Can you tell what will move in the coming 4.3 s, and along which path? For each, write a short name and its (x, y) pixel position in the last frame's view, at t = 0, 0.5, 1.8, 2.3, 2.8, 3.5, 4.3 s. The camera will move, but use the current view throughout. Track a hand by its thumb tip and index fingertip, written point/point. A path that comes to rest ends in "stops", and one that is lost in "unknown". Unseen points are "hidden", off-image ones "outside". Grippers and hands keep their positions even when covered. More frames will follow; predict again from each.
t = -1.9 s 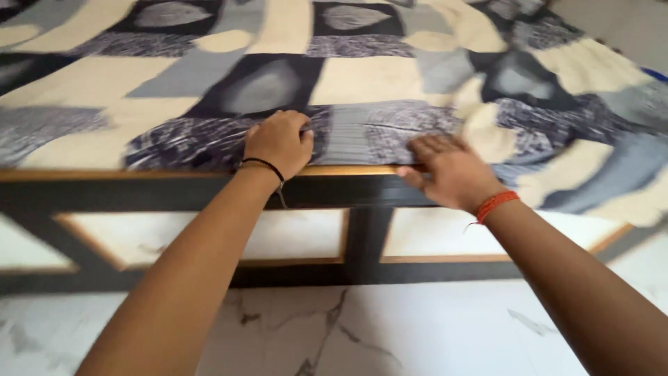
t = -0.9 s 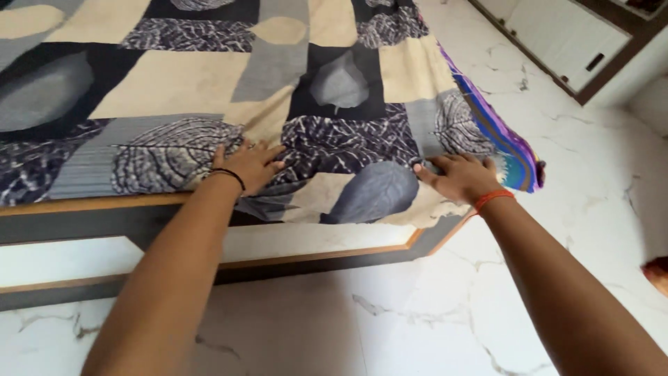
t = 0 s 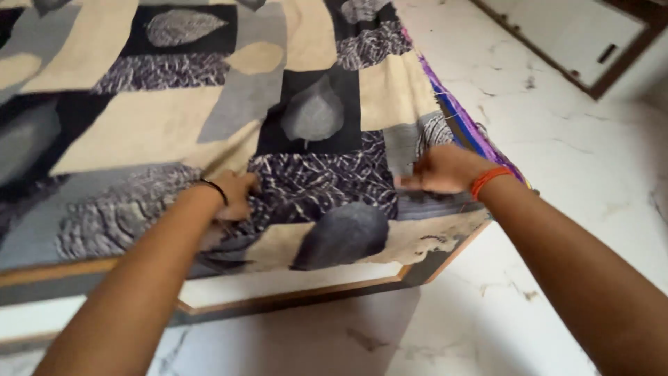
leaf-patterned checked bedsheet: (240, 120) (307, 145) (340, 94) (319, 86) (335, 90) (391, 58) (397, 47)
left hand: (243, 211)/(257, 188) (245, 207)/(240, 207) (358, 216)/(340, 187) (343, 221)/(304, 229) (399, 200)/(362, 213) (415, 207)/(400, 207) (443, 266)/(434, 272)
right hand: (397, 186)/(419, 189) (398, 187)/(380, 158) (411, 170)/(388, 159) (353, 163)/(319, 149) (350, 158)/(323, 147) (407, 154)/(392, 152) (421, 142)/(410, 151)

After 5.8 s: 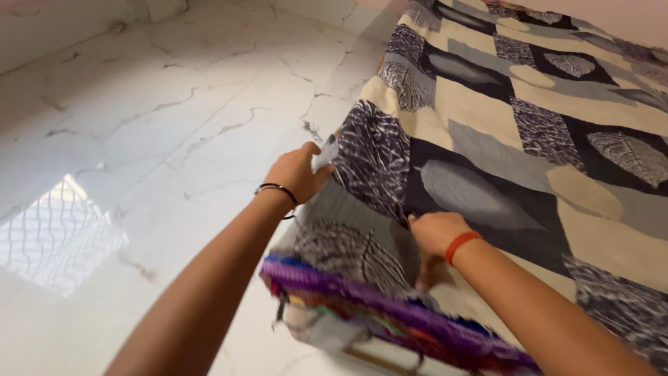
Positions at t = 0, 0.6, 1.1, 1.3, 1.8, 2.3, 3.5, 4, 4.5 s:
leaf-patterned checked bedsheet: (511, 146) (474, 136) (481, 127) (493, 129) (495, 145) (496, 170) (541, 199) (567, 201) (559, 218)
multicolored striped woven blanket: (381, 313) hidden hidden hidden (310, 240) (374, 281) outside outside outside
left hand: (331, 166)/(316, 152) (367, 176)/(338, 133) (395, 164)/(387, 157) (398, 148)/(399, 140) (393, 181)/(389, 170) (384, 222)/(394, 202) (461, 196)/(460, 186) (383, 242)/(367, 200) (347, 235)/(315, 222)
right hand: (425, 290)/(412, 214) (391, 140)/(369, 119) (383, 123)/(400, 139) (397, 131)/(413, 135) (365, 108)/(362, 119) (363, 171)/(368, 160) (443, 208)/(447, 209) (411, 273)/(419, 238) (415, 269)/(423, 239)

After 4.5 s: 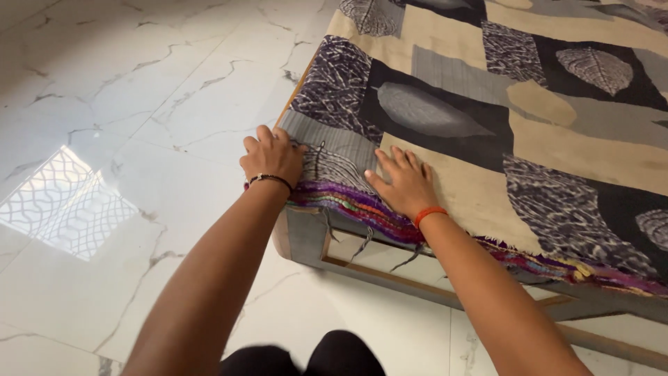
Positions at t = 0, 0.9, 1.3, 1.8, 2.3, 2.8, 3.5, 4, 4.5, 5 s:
leaf-patterned checked bedsheet: (491, 115) (470, 147) (480, 164) (479, 161) (471, 163) (482, 175) (509, 165) (509, 155) (523, 164) (563, 115)
multicolored striped woven blanket: (365, 211) (306, 249) (300, 245) (309, 244) (301, 239) (305, 261) (382, 257) (366, 246) stops
left hand: (306, 149)/(279, 141) (280, 168)/(271, 151) (271, 171)/(256, 155) (258, 165)/(250, 152) (245, 191)/(237, 178) (267, 209)/(250, 192) (303, 185)/(300, 157) (268, 161)/(274, 154) (250, 177)/(257, 167) (268, 72)/(279, 62)
right hand: (370, 177)/(380, 153) (349, 239)/(376, 179) (355, 224)/(380, 178) (369, 222)/(375, 186) (369, 231)/(374, 194) (372, 266)/(377, 234) (520, 232)/(520, 226) (508, 243)/(499, 229) (493, 271)/(499, 255) (653, 194)/(641, 178)

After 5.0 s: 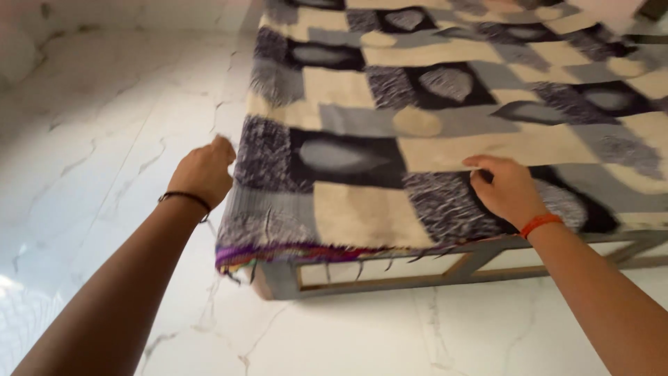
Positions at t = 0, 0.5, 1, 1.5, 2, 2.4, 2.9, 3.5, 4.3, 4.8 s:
left hand: (222, 165)/(227, 155) outside outside outside outside outside outside outside outside outside
right hand: (473, 172)/(466, 164) outside unknown

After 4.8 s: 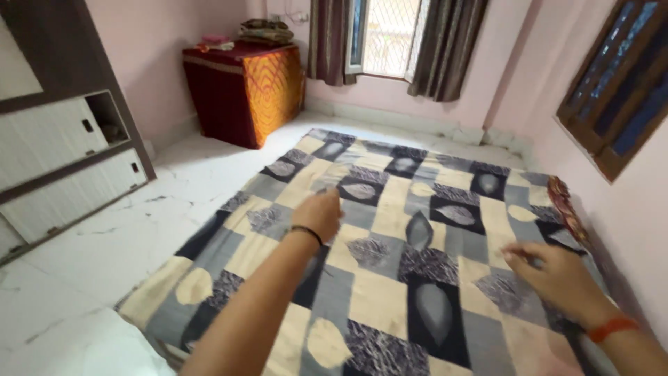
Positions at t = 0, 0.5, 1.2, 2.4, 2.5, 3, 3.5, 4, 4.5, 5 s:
leaf-patterned checked bedsheet: (376, 235) (376, 235) (459, 327) outside outside outside outside outside outside outside
left hand: (340, 211)/(331, 203) (464, 310)/(457, 297) outside outside outside outside outside outside outside outside
right hand: (507, 257)/(505, 250) (620, 337)/(611, 326) outside outside outside outside outside outside outside outside

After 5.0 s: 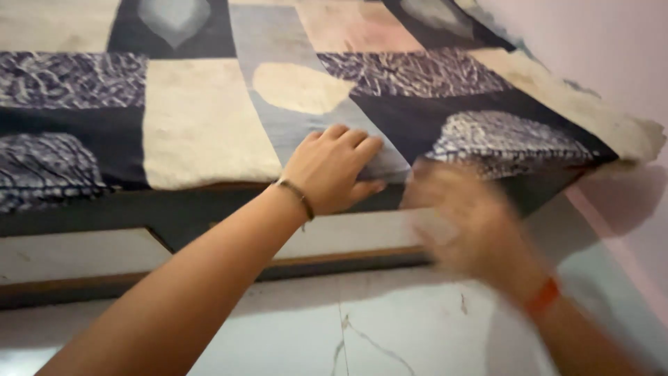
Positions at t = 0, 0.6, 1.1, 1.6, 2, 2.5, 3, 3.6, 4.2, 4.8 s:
leaf-patterned checked bedsheet: (282, 89) (312, 91) (334, 73) (327, 80) (206, 74) outside outside outside outside outside
left hand: (379, 187)/(378, 143) (399, 176)/(394, 146) (425, 183)/(400, 144) (457, 173)/(451, 128) (156, 129)/(131, 136) outside outside outside outside outside
right hand: (424, 219)/(432, 172) (475, 151)/(471, 128) (475, 205)/(487, 145) (600, 139)/(609, 133) (370, 125)/(375, 105) outside outside (45, 201)/(42, 164) (107, 157)/(103, 145) outside

